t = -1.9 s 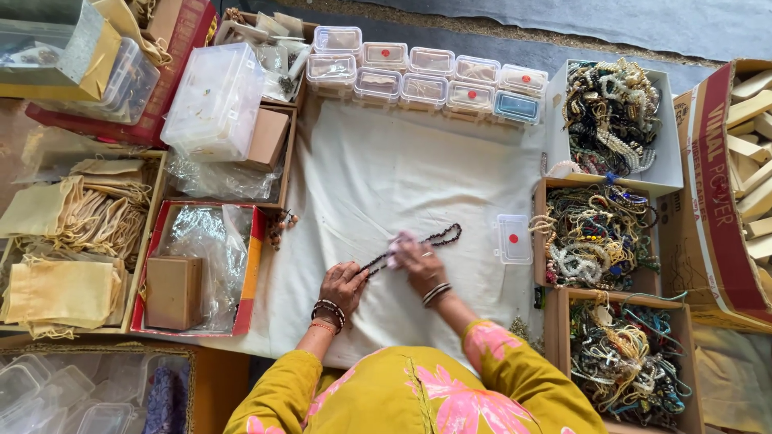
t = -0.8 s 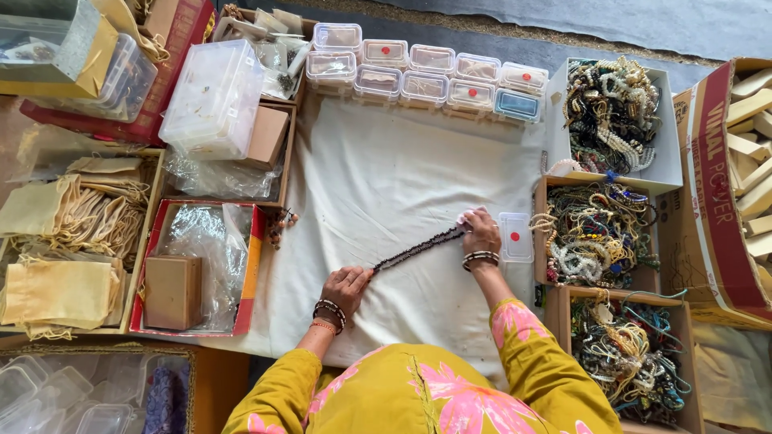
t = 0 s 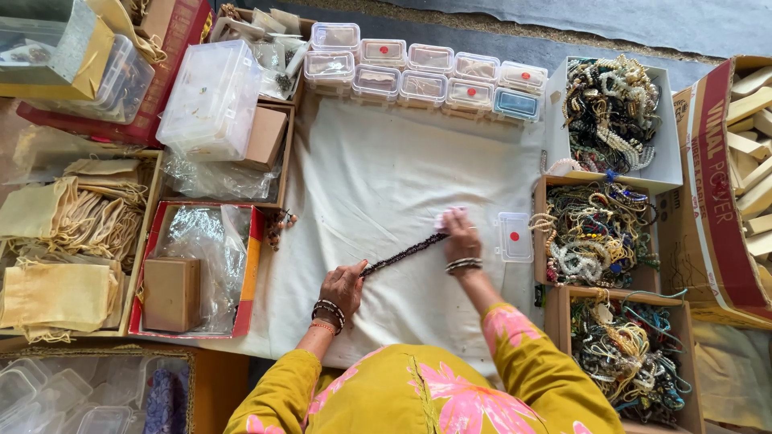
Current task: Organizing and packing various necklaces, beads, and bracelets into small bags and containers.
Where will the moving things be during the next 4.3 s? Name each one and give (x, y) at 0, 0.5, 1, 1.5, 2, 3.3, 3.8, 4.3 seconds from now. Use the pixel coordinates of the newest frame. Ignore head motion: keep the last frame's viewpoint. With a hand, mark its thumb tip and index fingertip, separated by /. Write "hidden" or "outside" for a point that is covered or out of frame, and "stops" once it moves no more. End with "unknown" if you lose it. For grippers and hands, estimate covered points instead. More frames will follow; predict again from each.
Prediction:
dark beaded necklace: (408, 253) (405, 255) (418, 250) (427, 258) (415, 276) (422, 244) (428, 239) (430, 241)
small pink cloth: (448, 219) (433, 232) (470, 281) (483, 298) (483, 298) hidden (405, 256) (398, 261)
left hand: (358, 280)/(365, 260) (356, 281)/(363, 265) (363, 282)/(374, 266) (393, 274)/(387, 247) (403, 297)/(400, 298) (388, 294)/(393, 279) (389, 312)/(391, 284) (394, 309)/(393, 283)
right hand: (457, 231)/(446, 214) (446, 249)/(429, 228) (463, 277)/(475, 274) (401, 281)/(403, 277) (439, 246)/(434, 252) (451, 264)/(448, 248) (414, 265)/(402, 242) (405, 263)/(391, 248)

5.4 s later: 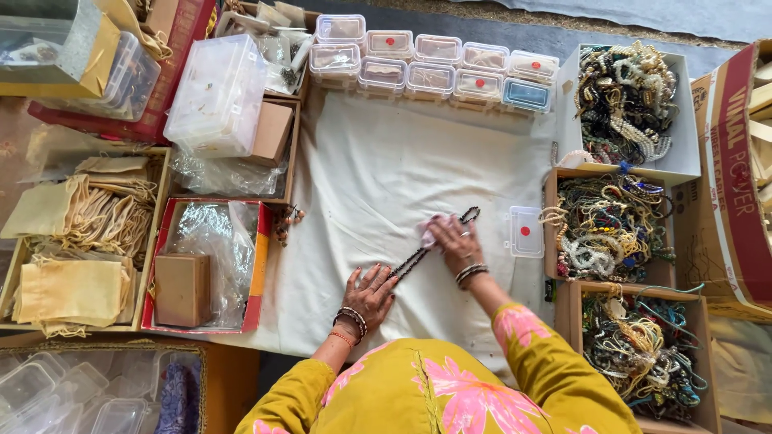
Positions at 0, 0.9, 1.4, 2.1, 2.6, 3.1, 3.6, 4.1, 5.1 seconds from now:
dark beaded necklace: (422, 251) (428, 250) (435, 246) (436, 245) (433, 249) (433, 253) (444, 245) (437, 251) (428, 273)
small pink cloth: (432, 230) (448, 219) (397, 265) (402, 258) (466, 205) (452, 228) (408, 264) (477, 224) (482, 298)
left hand: (391, 296)/(394, 277) (390, 295)/(393, 276) (389, 296)/(390, 280) (390, 296)/(393, 278) (392, 296)/(396, 277) (394, 297)/(398, 278) (394, 296)/(397, 279) (394, 295)/(398, 278) (426, 302)/(425, 281)
right hand: (437, 247)/(428, 225) (458, 228)/(450, 212) (405, 280)/(389, 266) (412, 272)/(395, 258) (467, 217)/(463, 206) (463, 238)/(451, 225) (422, 282)/(403, 267) (489, 236)/(483, 222) (450, 242)/(443, 245)

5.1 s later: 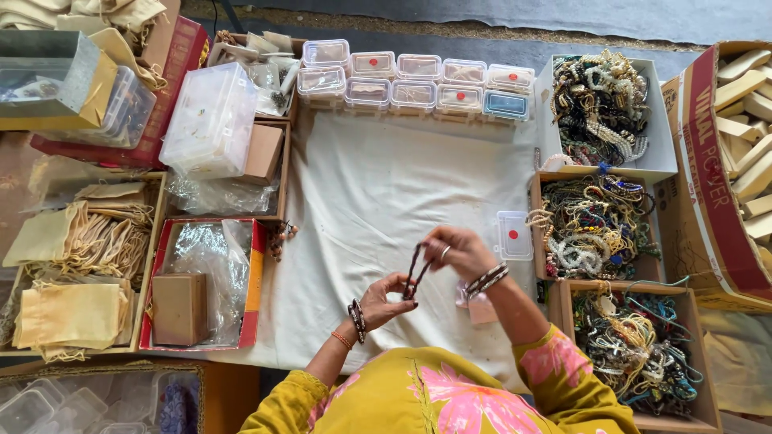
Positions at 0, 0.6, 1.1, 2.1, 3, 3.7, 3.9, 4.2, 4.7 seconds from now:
dark beaded necklace: (414, 275) (431, 227) (420, 245) (423, 245) (427, 252) (426, 249) (425, 251) (438, 240) (424, 252)
small pink cloth: (468, 295) (467, 273) (435, 245) (407, 237) (443, 217) (435, 216) (441, 210) (404, 250) (424, 226)
left hand: (414, 304)/(413, 283) (405, 293)/(410, 265) (398, 311)/(404, 291) (392, 306)/(398, 287) stops
right hand: (431, 242)/(425, 246) (461, 297)/(461, 267) (436, 251)/(434, 236) (412, 253)/(397, 238) (466, 236)/(447, 219) (459, 231)/(439, 217) (456, 221)/(442, 209) (421, 274)/(394, 262) (438, 244)/(425, 229)

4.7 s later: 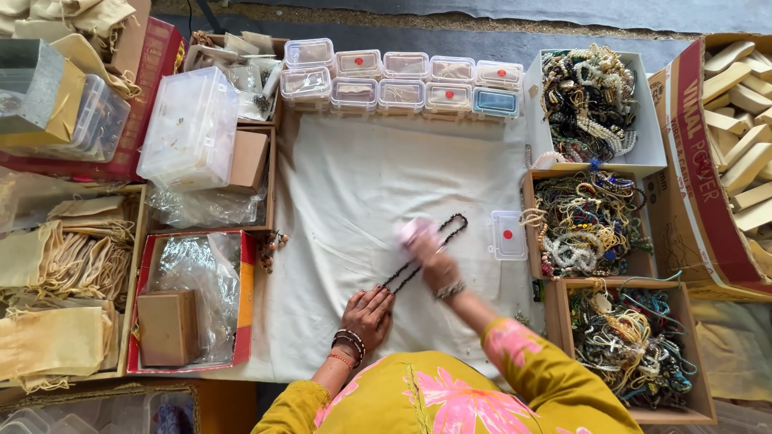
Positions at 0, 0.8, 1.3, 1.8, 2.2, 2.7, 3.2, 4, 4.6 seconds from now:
dark beaded necklace: (416, 259) (432, 243) (417, 260) (417, 258) (421, 252) (429, 267) (421, 300) (395, 295) (402, 288)
small pink cloth: (416, 234) (396, 266) (444, 213) (436, 220) (436, 288) (457, 365) stops
left hand: (386, 314)/(391, 294) (384, 314)/(389, 294) (384, 314)/(389, 294) (385, 314)/(389, 294) (382, 309)/(388, 295) (407, 299)/(411, 289) (406, 289)/(410, 283) (362, 265)/(384, 255) (382, 281)/(409, 285)
right hand: (429, 250)/(416, 234) (411, 289)/(387, 276) (453, 235)/(441, 215) (456, 235)/(440, 219) (447, 286)/(433, 280) (418, 313)/(414, 288) (429, 286)/(433, 280) (430, 290)/(426, 291) (419, 260)/(416, 263)

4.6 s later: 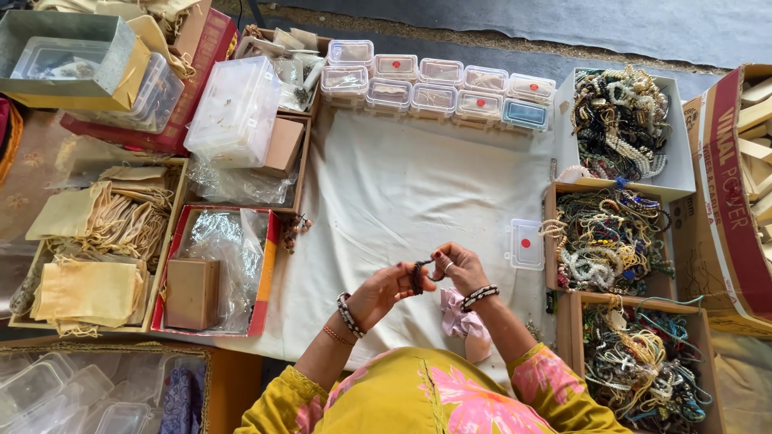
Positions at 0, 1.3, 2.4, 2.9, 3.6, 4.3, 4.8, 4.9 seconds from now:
dark beaded necklace: (419, 276) (394, 254) (410, 281) (407, 282) (409, 283) (435, 277) (456, 243) (455, 243)
left hand: (400, 263)/(426, 271) (366, 249)/(396, 238) (413, 295)/(415, 285) (411, 288)/(411, 284) (410, 289)/(410, 280) (379, 289)/(378, 282) (371, 283)/(374, 280) (370, 283)/(373, 280)
right hand: (437, 253)/(434, 257) (408, 292)/(406, 292) (421, 288)/(409, 270) (418, 290)/(412, 270) (419, 289)/(413, 287) (436, 282)/(435, 282) (454, 255)/(455, 247) (450, 257)/(452, 246)

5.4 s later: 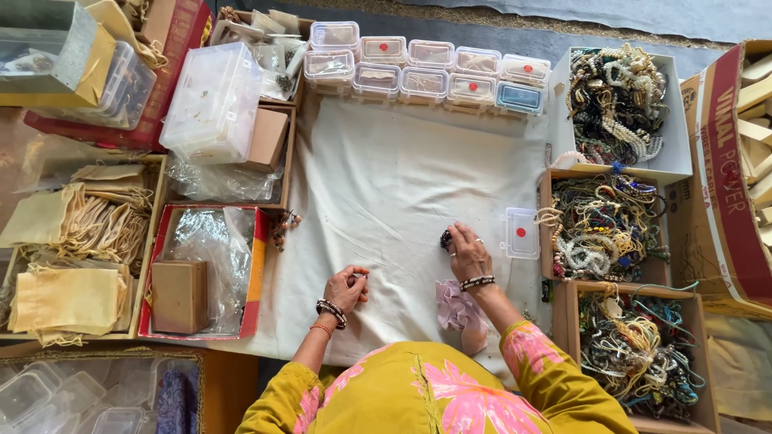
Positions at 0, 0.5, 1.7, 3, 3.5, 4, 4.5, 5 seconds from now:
left hand: (364, 277)/(368, 275) (363, 276)/(367, 274) (363, 289)/(367, 286) (136, 297)/(117, 289) (109, 301)/(104, 298) (107, 299)/(105, 298) (138, 236)/(122, 223) (171, 202)/(149, 192)
right hand: (452, 241)/(450, 226) (448, 276)/(451, 268) (434, 310)/(431, 296) (440, 304)/(439, 295) (434, 304)/(434, 296) (433, 299)/(433, 291) (436, 300)/(435, 292) (436, 307)/(437, 296)

